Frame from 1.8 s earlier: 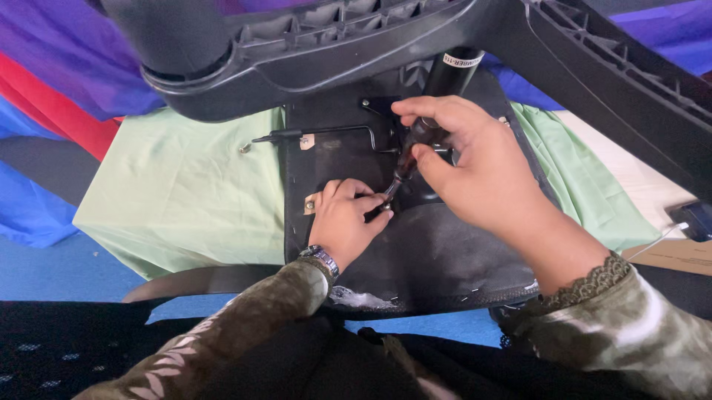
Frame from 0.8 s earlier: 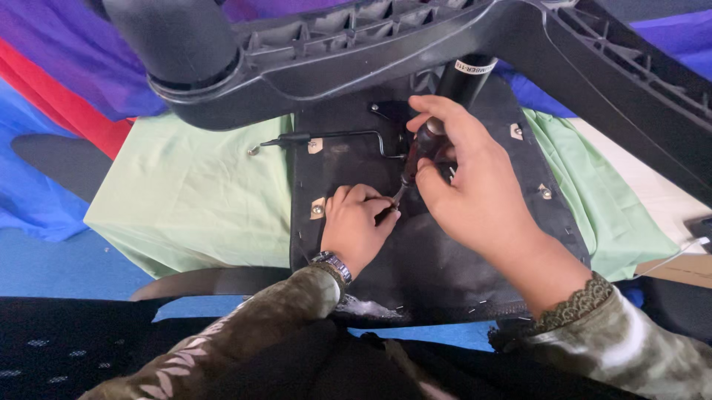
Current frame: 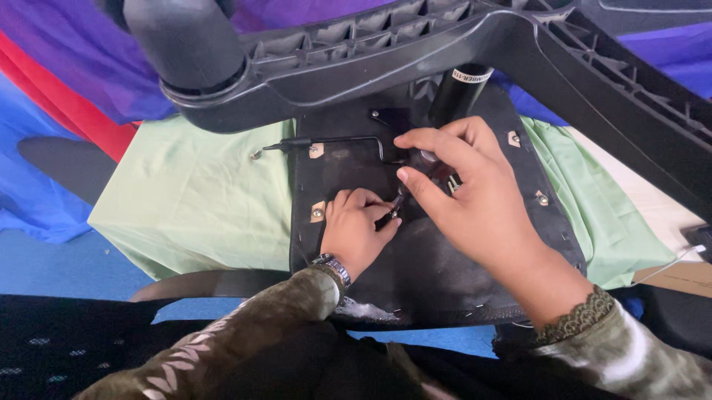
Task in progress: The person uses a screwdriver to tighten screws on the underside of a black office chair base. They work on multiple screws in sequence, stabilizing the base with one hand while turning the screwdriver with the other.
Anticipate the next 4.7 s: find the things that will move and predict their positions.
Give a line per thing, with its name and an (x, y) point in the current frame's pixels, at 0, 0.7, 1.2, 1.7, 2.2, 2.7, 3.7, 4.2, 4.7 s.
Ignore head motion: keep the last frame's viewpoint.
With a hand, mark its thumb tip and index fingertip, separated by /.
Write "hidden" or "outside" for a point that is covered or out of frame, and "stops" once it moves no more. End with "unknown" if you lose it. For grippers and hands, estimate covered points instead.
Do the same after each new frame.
right hand: (407, 179)/(404, 139) (414, 179)/(393, 131) (402, 184)/(386, 142) (417, 174)/(410, 121) (413, 176)/(414, 121) (424, 173)/(408, 127) (424, 172)/(405, 123) (413, 176)/(404, 133) (411, 177)/(419, 142)

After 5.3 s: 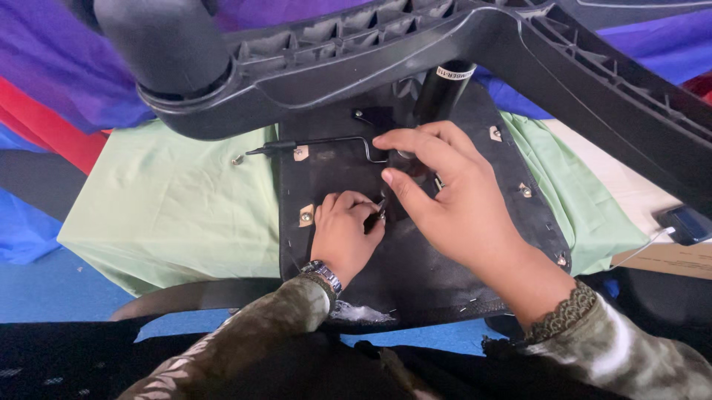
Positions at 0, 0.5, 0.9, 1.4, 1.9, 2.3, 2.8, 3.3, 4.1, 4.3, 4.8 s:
screwdriver with dark red handle: (396, 170) (403, 167) (402, 166) (408, 170) (413, 170) (417, 172) (413, 172) (415, 172) (408, 166) (410, 169) (406, 172)
right hand: (390, 179)/(383, 142) (394, 168)/(395, 131) (395, 176)/(398, 135) (400, 179)/(401, 133) (402, 174)/(397, 137) (422, 173)/(425, 130) (425, 167)/(414, 110) (425, 158)/(417, 119) (418, 160)/(412, 109) (415, 162)/(409, 117) (416, 168)/(406, 120)

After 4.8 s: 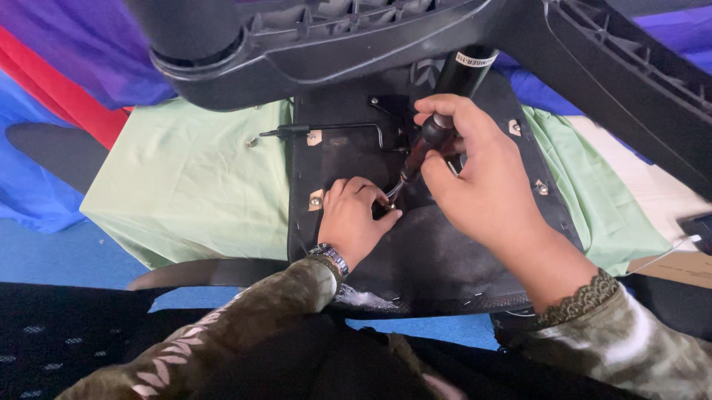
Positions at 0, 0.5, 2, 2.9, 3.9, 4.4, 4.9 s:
right hand: (429, 154)/(421, 103) (411, 156)/(409, 104) (422, 166)/(399, 109) (400, 170)/(393, 116) (400, 166)/(399, 122) (410, 159)/(410, 117) (415, 150)/(412, 110)

